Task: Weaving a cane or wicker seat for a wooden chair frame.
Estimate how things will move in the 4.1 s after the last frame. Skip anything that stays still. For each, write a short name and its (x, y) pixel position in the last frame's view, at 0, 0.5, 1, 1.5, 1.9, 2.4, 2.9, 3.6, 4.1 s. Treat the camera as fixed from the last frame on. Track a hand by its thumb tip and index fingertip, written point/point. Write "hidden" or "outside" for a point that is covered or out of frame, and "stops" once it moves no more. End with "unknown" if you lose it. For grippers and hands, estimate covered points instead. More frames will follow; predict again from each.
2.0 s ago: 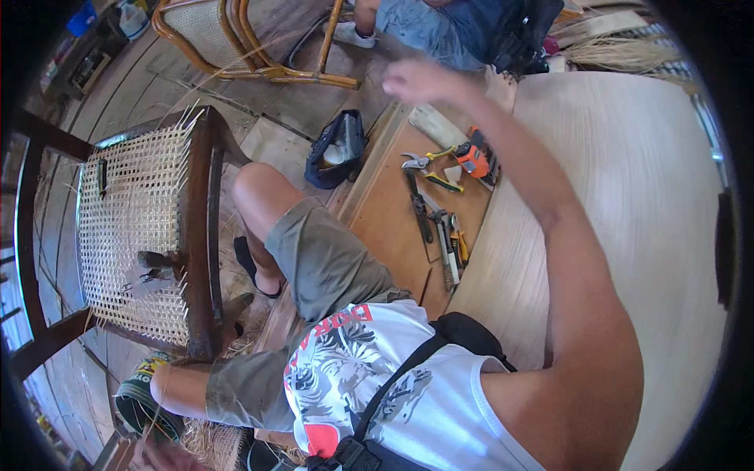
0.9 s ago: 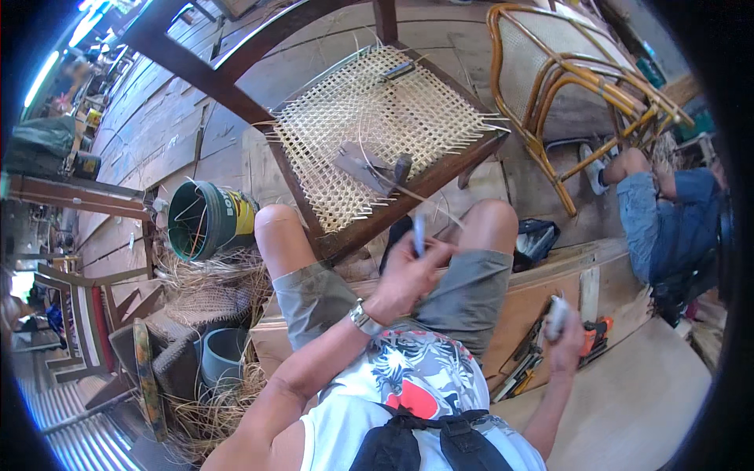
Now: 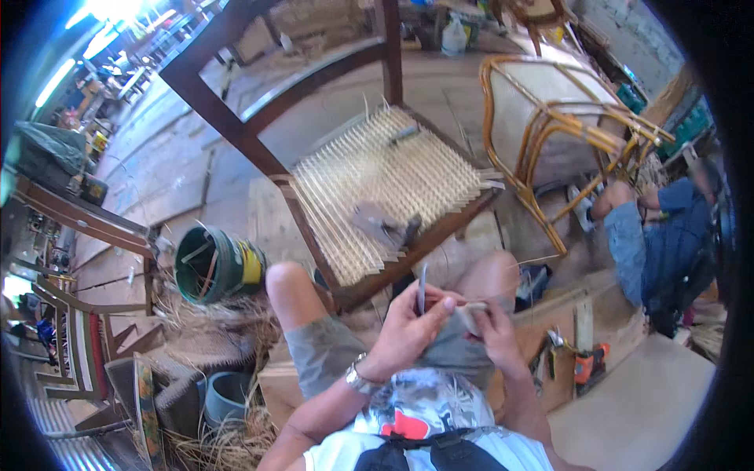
long thin cane strand: (459, 304) (463, 279) (464, 259) (296, 289) (314, 331) (354, 251) (332, 317) (365, 294) (377, 279)
slim metal blade tool: (422, 290) (435, 269) (372, 270) (177, 332) (121, 392) (318, 257) (147, 253) (322, 327) (150, 333)
whitish lump of wax: (471, 317) (468, 272) (401, 267) (498, 220) (584, 201) (352, 226) (517, 238) (392, 291) (575, 231)
left hand: (447, 299)/(445, 302) (461, 281)/(459, 279) (400, 279)/(399, 278) (196, 331)/(196, 331) (123, 381)/(123, 386) (337, 253)/(336, 258) (147, 260)/(145, 262) (356, 317)/(354, 322) (160, 328)/(158, 334)
right hand: (485, 309)/(479, 301) (484, 288)/(481, 260) (421, 258)/(410, 253) (507, 197)/(491, 212) (592, 188)/(585, 183) (371, 224)/(370, 215) (532, 221)/(524, 211) (405, 259)/(396, 264) (589, 215)/(581, 223)

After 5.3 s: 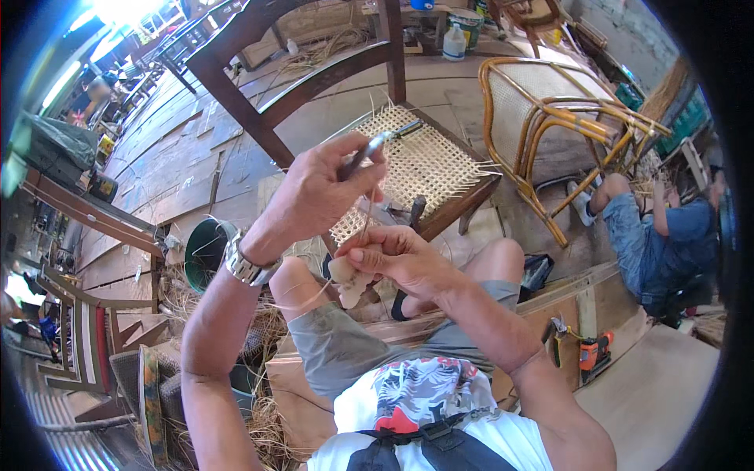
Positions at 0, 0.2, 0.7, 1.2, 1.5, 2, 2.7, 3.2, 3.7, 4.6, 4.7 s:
long thin cane strand: (369, 218) (365, 217) (410, 246) (484, 250) (332, 296) (359, 291) (420, 279) (421, 267) (410, 242) (482, 158) (478, 155)
slim metal blade tool: (364, 155) (336, 221) (339, 277) (391, 274) (372, 268) (340, 259) (298, 247) (311, 255) (168, 259) hidden hidden
whitish lump of wax: (346, 280) (383, 223) (436, 226) (427, 263) (551, 307) (513, 359) stops
left hand: (382, 177)/(379, 173) (348, 220)/(347, 216) (362, 276)/(364, 290) (406, 277)/(391, 289) (230, 223)/(221, 215) (320, 246)/(318, 244) (316, 235)/(323, 235) (332, 242)/(334, 239) (153, 259)/(161, 251) (354, 218)/(345, 195) (357, 217)/(350, 190)
right hand: (354, 261)/(335, 255) (399, 204)/(385, 206) (450, 218)/(440, 214) (434, 262)/(424, 258) (553, 304)/(548, 300) (517, 293)/(522, 282) (492, 295)/(496, 304) (496, 289)/(498, 298) (580, 239)/(582, 243) (480, 178)/(479, 183) (474, 175)/(474, 178)

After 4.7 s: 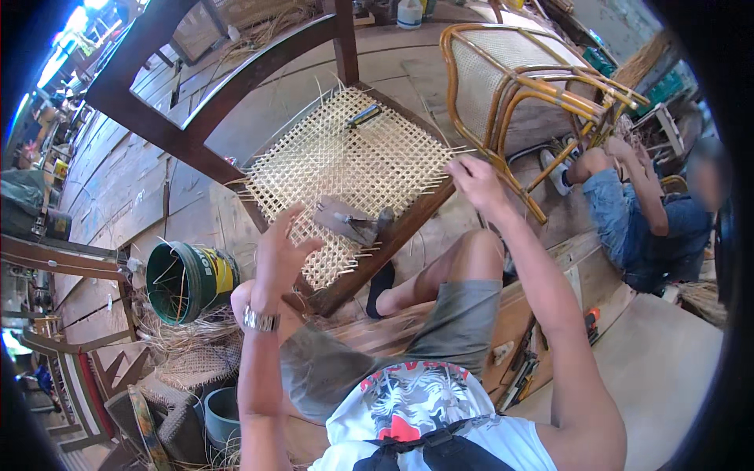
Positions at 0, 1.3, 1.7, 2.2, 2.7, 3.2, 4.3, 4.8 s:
dark wooden chair with woven cane seat: (348, 177) (348, 177) (348, 177) (348, 177) (348, 177) (348, 177) (338, 188) (341, 223)
long thin cane strand: (448, 144) hidden hidden hidden hidden (518, 110) (436, 122) (433, 158)
small wooden hand plane: (345, 220) (244, 414) (320, 456) (312, 454) (302, 452) (291, 450) hidden hidden
awl with black and yellow handle: (364, 115) (552, 146) (477, 127) (431, 100) (379, 87) (359, 142) stops
dark oblong sharpening stone: (384, 220) (384, 220) (384, 220) (384, 220) (381, 214) (221, 399) hidden hidden
left hand: (313, 235)/(300, 205) (263, 421)/(244, 412) (310, 456)/(305, 446) (312, 320)/(317, 302) (381, 227)/(377, 206) (239, 397)/(241, 402) (237, 214)/(253, 225) (234, 238)/(247, 256)
right hand: (444, 167)/(444, 170) (569, 140)/(556, 133) (499, 108)/(497, 115) (433, 92)/(435, 101) (369, 94)/(387, 82) (520, 127)/(516, 128) (456, 132)/(458, 136) (454, 172)/(458, 177)

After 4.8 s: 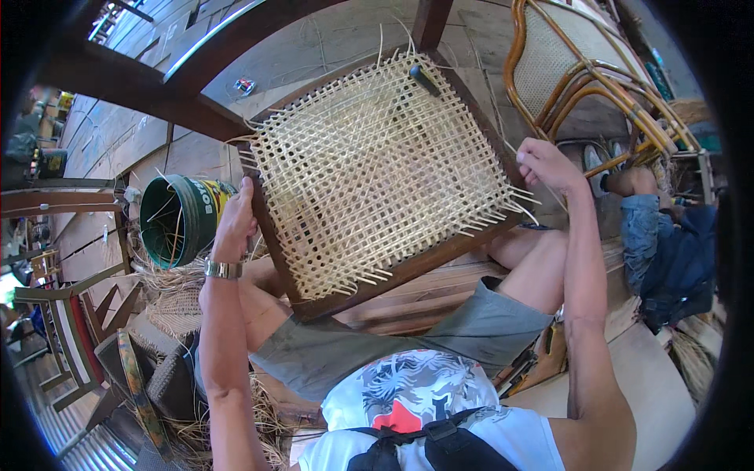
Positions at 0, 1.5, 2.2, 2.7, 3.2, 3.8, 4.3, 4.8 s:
long thin cane strand: (501, 127) (442, 248) (510, 236) (460, 220) (447, 224) (433, 224) (421, 203) (444, 214)
slim metal blade tool: hidden (218, 298) (422, 296) (420, 235) (422, 231) (423, 227) (384, 209) (400, 219)
left hand: (244, 177)/(258, 199) (247, 271)/(249, 268) (410, 297)/(409, 304) (414, 233)/(399, 235) (416, 235)/(404, 238) (423, 225)/(405, 228) (384, 216)/(363, 224) (414, 225)/(397, 227)
right hand: (520, 151)/(523, 158) (600, 234)/(603, 230) (524, 245)/(521, 243) (471, 224)/(474, 221) (456, 225)/(461, 226) (452, 230)/(457, 223) (442, 208)/(438, 206) (455, 217)/(459, 215)

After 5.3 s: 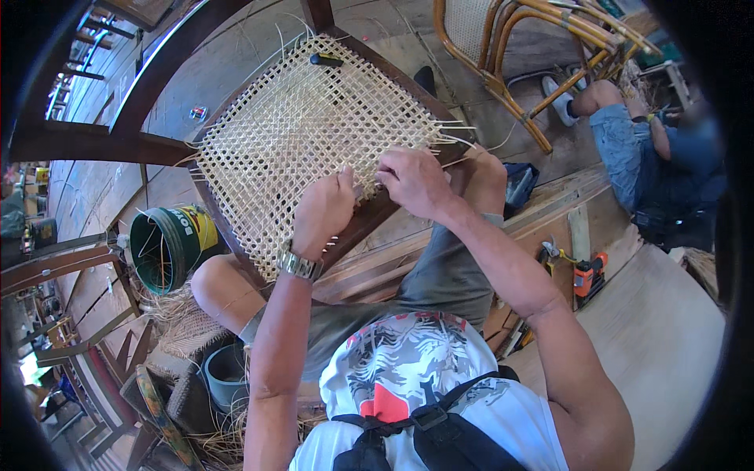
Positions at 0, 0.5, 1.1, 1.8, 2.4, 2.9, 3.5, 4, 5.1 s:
long thin cane strand: (372, 181) (380, 180) (347, 176) (359, 182) (374, 181) (356, 179) (272, 165) (354, 182) (345, 181)
slim metal blade tool: (357, 191) (341, 188) (320, 186) (346, 189) hidden hidden (249, 162) (335, 185) (339, 188)
left hand: (348, 173)/(345, 195) (351, 180)/(333, 189) (312, 185)/(306, 193) (340, 184)/(331, 194) (345, 198)/(343, 201) (341, 183)/(334, 191) (247, 172)/(231, 190) (324, 189)/(315, 194) (332, 195)/(328, 199)
right hand: (377, 177)/(385, 174) (384, 185)/(384, 178) (371, 165)/(374, 163) (367, 179)/(374, 175) (386, 160)/(390, 157) (363, 181)/(370, 177) (300, 175)/(298, 169) (365, 167)/(374, 164) (352, 179)/(363, 175)

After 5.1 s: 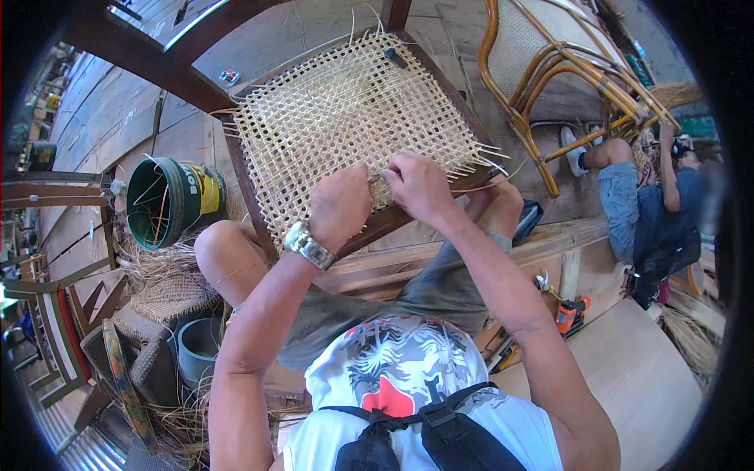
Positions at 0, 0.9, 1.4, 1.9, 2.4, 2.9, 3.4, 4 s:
long thin cane strand: (379, 174) (382, 161) (381, 169) (375, 171) (312, 153) (376, 173) (371, 169) (363, 163)
slim metal blade tool: (372, 179) (342, 155) (355, 166) (366, 177) (359, 173) (351, 169) hidden hidden
left hand: (364, 184)/(358, 186) (336, 153)/(319, 161) (355, 171)/(341, 174) (366, 161)/(353, 183) (217, 140)/(203, 159) (340, 171)/(330, 180) (345, 169)/(336, 170) (352, 164)/(342, 174)
right hand: (387, 174)/(397, 173) (390, 156)/(396, 156) (394, 161)/(400, 162) (379, 170)/(387, 167) (378, 174)/(379, 169) (384, 148)/(386, 151) (380, 162)/(389, 164) (372, 165)/(379, 163)

